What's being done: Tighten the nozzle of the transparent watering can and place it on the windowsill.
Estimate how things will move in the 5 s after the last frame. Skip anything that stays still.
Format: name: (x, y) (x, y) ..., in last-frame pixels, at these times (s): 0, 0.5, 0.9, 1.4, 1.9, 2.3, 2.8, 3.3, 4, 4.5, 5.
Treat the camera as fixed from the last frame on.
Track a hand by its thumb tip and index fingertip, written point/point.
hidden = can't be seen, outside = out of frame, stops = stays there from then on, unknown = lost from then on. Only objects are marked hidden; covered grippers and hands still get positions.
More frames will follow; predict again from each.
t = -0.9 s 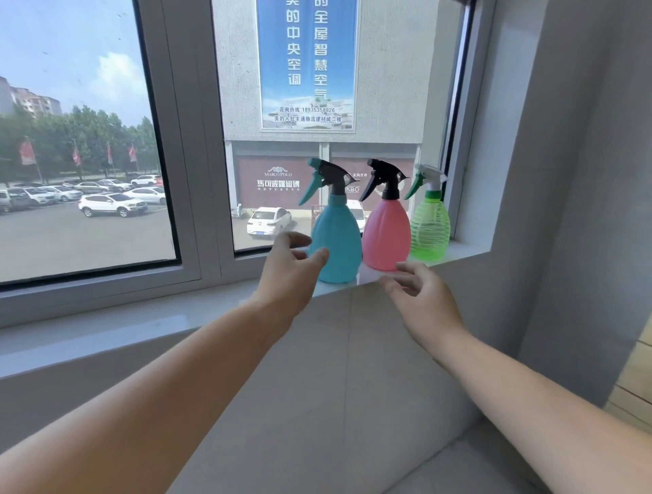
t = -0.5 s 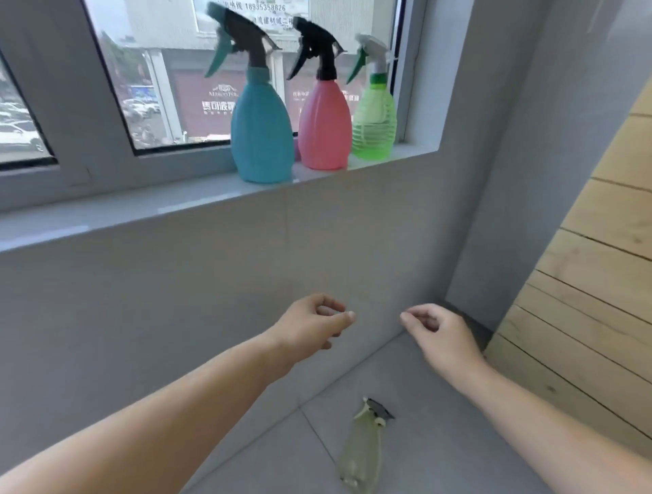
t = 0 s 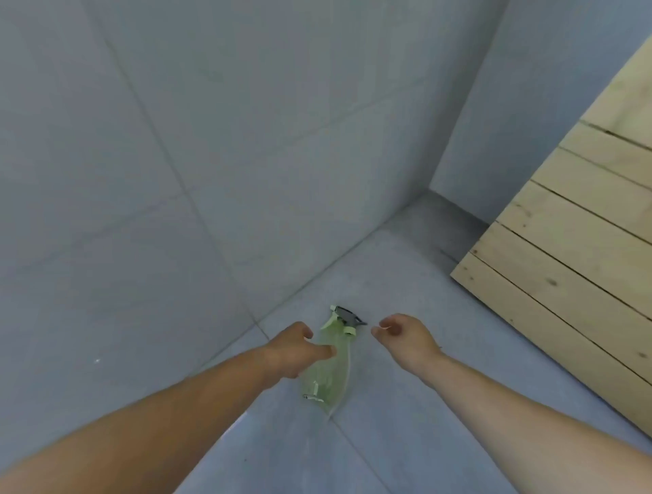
transparent yellow-green bottle: (326, 365) (328, 366) (319, 368) (350, 339) (481, 406) (445, 413) (447, 394) (527, 459) outside outside outside
gray and pale green spray nozzle with tube: (347, 318) (343, 314) (343, 319) (421, 273) outside hidden hidden outside outside outside outside
left hand: (337, 346)/(313, 335) (340, 361)/(318, 367) (333, 370)/(314, 367) (370, 341)/(349, 338) outside/(460, 347) (460, 484)/(424, 356) (454, 466)/(418, 328) outside/(497, 389) outside/(594, 466) outside outside
right hand: (371, 328)/(378, 328) (337, 320)/(356, 326) (339, 327)/(355, 326) (418, 284)/(420, 283) outside unknown

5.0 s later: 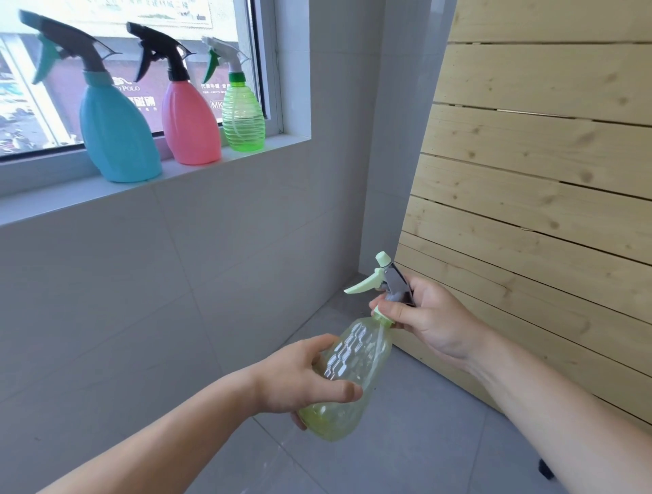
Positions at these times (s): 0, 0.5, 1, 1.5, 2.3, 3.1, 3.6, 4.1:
transparent yellow-green bottle: (348, 378) (348, 381) (347, 377) (354, 367) (355, 354) (142, 222) outside outside
gray and pale green spray nozzle with tube: (393, 279) (392, 283) (391, 279) (387, 262) (376, 247) (100, 75) outside outside
left hand: (360, 391)/(354, 365) (361, 394)/(353, 370) (361, 390)/(355, 366) (369, 374)/(363, 359) (377, 367)/(353, 344) (126, 208)/(147, 186) outside outside
right hand: (375, 306)/(373, 293) (367, 300)/(375, 300) (373, 308)/(371, 296) (384, 288)/(379, 288) (380, 272)/(366, 270) (155, 253)/(157, 200) outside outside/(13, 118)

